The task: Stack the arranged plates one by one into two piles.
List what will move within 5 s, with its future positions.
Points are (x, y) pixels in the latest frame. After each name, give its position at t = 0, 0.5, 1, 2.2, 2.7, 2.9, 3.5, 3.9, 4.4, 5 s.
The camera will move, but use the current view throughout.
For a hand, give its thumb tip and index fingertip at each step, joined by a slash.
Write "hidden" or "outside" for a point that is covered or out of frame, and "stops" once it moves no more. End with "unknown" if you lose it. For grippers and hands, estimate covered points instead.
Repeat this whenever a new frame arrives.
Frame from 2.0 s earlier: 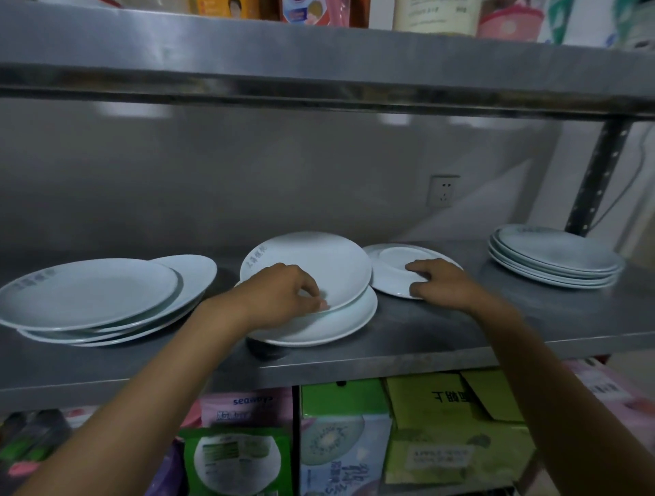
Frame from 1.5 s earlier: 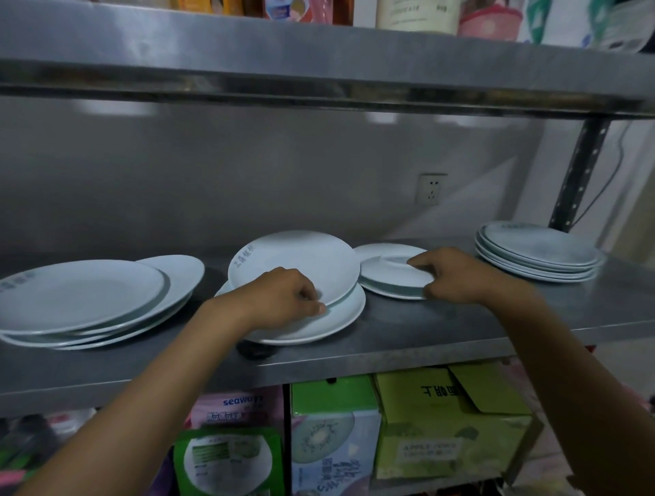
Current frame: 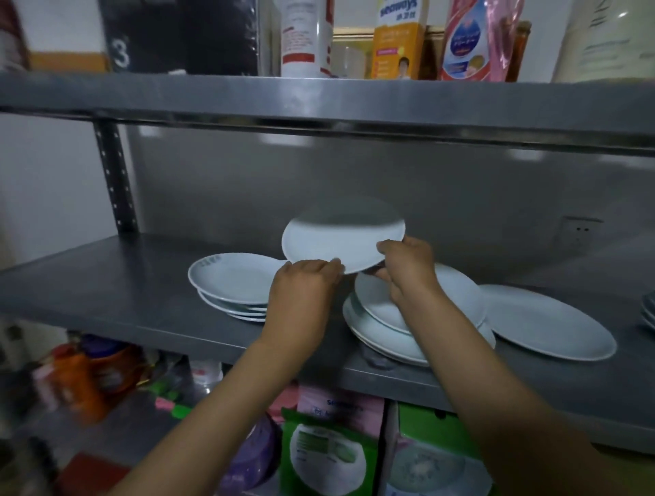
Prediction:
small white oval plate: (344, 235) (302, 255) (292, 271) (297, 275) stops
large white oval plate: (548, 322) (548, 322) (548, 322) (558, 331) (615, 301) (537, 285) (430, 289) (423, 307) stops
left hand: (324, 291)/(328, 281) (261, 300)/(280, 271) (250, 332)/(273, 307) (446, 323)/(451, 309) (485, 318)/(485, 283) (483, 303)/(464, 243) (419, 316)/(409, 306) (414, 340)/(405, 326) (415, 341)/(409, 330) (632, 399)/(637, 358)
right hand: (380, 250)/(374, 237) (326, 238)/(333, 260) (421, 247)/(411, 245) (568, 375)/(561, 386) (626, 330)/(616, 315) (568, 322)/(554, 308) (491, 333)/(466, 304) (542, 350)/(520, 312) (566, 368)/(549, 335) outside

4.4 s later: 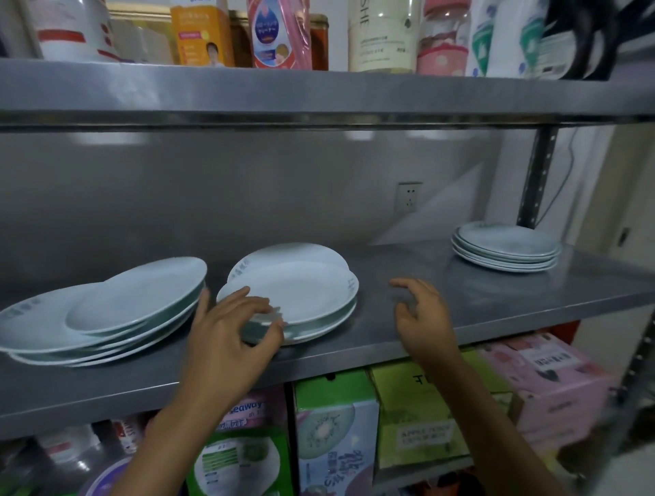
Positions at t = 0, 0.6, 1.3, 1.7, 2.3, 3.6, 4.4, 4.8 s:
white oval plate with rim lettering: (508, 240) (508, 240) (508, 240) (513, 237) (469, 211) (80, 288) (104, 295) (104, 295)
left hand: (281, 323)/(278, 314) (439, 312)/(438, 281) (487, 266)/(474, 237) (478, 270)/(463, 244) (467, 236)/(452, 207) (90, 325)/(73, 325) (170, 283)/(143, 261) (364, 240)/(351, 213)
right hand: (405, 303)/(390, 281) (493, 298)/(484, 274) (505, 254)/(511, 244) (522, 253)/(517, 258) (494, 229)/(486, 220) (222, 310)/(202, 283) (256, 284)/(241, 265) (377, 245)/(368, 228)

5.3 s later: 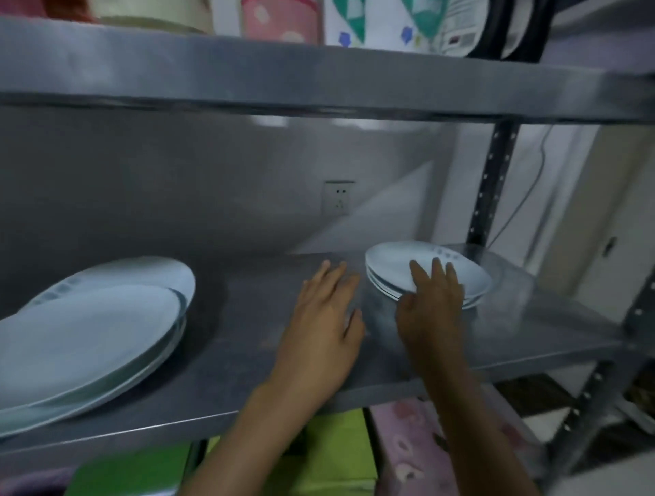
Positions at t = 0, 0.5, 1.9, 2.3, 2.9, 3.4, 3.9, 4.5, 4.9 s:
white oval plate with rim lettering: (428, 269) (425, 268) (121, 261) (135, 285) (108, 294) stops
white oval plate: hidden hidden (419, 271) (419, 271) (419, 271) (419, 271) (424, 272) (347, 253) (83, 260)
left hand: (358, 305)/(357, 262) (381, 308)/(385, 273) (76, 306)/(59, 309) (93, 336)/(76, 342) (192, 287)/(197, 292) (349, 310)/(357, 279) (358, 324)/(369, 292) (314, 289)/(318, 250) (89, 289)/(77, 265)
right hand: (409, 294)/(415, 263) (433, 304)/(423, 308) (170, 291)/(164, 257) (210, 303)/(202, 287) (301, 298)/(295, 282) (407, 297)/(418, 276) (427, 302)/(419, 306) (362, 281)/(358, 272) (156, 292)/(138, 277)

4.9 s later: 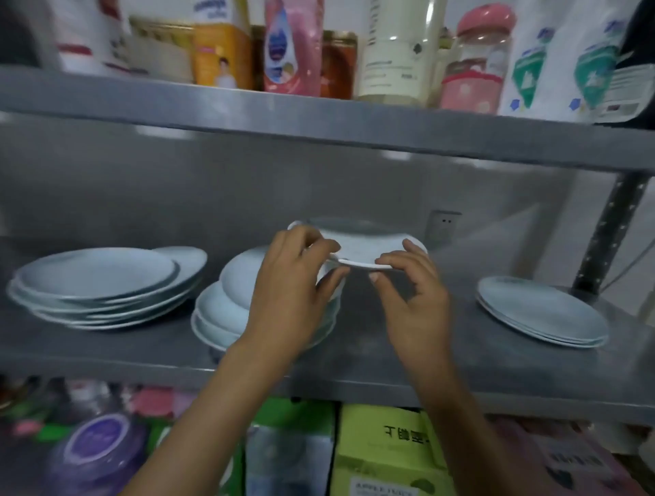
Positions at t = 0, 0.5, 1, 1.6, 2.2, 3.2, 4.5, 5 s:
white oval plate: (356, 244) (143, 259) (124, 224) (131, 265) (152, 262) stops
white oval plate with rim lettering: (542, 309) (542, 309) (542, 309) (542, 309) (542, 309) (551, 305) (358, 247) (278, 281)
left hand: (340, 265)/(333, 248) (128, 268)/(117, 275) (131, 242)/(114, 255) (146, 285)/(139, 293) (264, 273)/(264, 238) (504, 323)/(508, 289) (366, 282)/(356, 276) (285, 315)/(272, 309)
right hand: (374, 275)/(375, 262) (182, 267)/(182, 226) (203, 269)/(207, 241) (243, 285)/(241, 268) (310, 285)/(309, 264) (547, 340)/(539, 328) (394, 291)/(382, 276) (344, 300)/(341, 273)

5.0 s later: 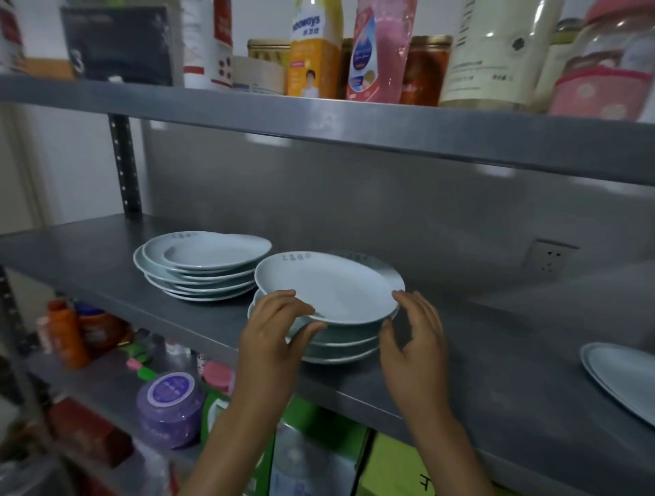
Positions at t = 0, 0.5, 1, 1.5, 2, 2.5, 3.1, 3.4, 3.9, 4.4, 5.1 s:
white oval plate: (626, 376) (626, 376) (626, 376) (626, 376) outside (609, 305) (300, 240) (203, 225) (170, 237) (198, 243) (202, 246)
left hand: (321, 322)/(311, 314) (322, 339)/(315, 308) (465, 364)/(466, 317) (593, 408)/(586, 358) (585, 412)/(578, 373) (539, 354)/(547, 306) (294, 271)/(286, 272) (198, 262)/(190, 257) (170, 259)/(166, 257) (169, 269)/(178, 257) (323, 287)/(349, 231)
right hand: (390, 321)/(391, 292) (413, 332)/(414, 307) (518, 367)/(522, 339) outside outside (582, 360)/(576, 343) (329, 287)/(332, 245) (248, 290)/(269, 230) (180, 292)/(186, 245) (187, 279)/(185, 239) (388, 298)/(416, 255)

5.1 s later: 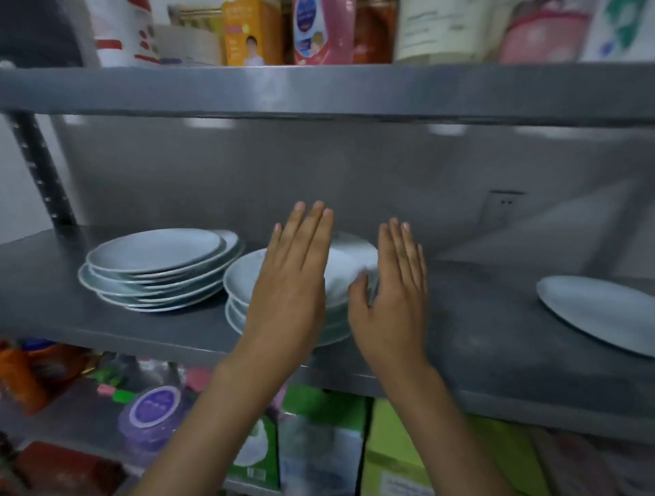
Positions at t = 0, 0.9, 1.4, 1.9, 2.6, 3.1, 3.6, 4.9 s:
white oval plate: (602, 312) (602, 312) (604, 314) (573, 273) (367, 228) (332, 247) (330, 252) (234, 262)
left hand: (303, 272)/(320, 209) (540, 326)/(558, 280) (558, 325)/(555, 289) (559, 315)/(543, 269) (356, 268)/(349, 267) (326, 286)/(319, 286) (322, 285)/(321, 276) (139, 278)/(153, 244)
right hand: (369, 270)/(389, 223) (624, 348)/(652, 326) (619, 346)/(635, 345) (595, 326)/(631, 320) (397, 271)/(414, 240) (383, 287)/(390, 263) (377, 290)/(382, 265) (172, 277)/(167, 253)

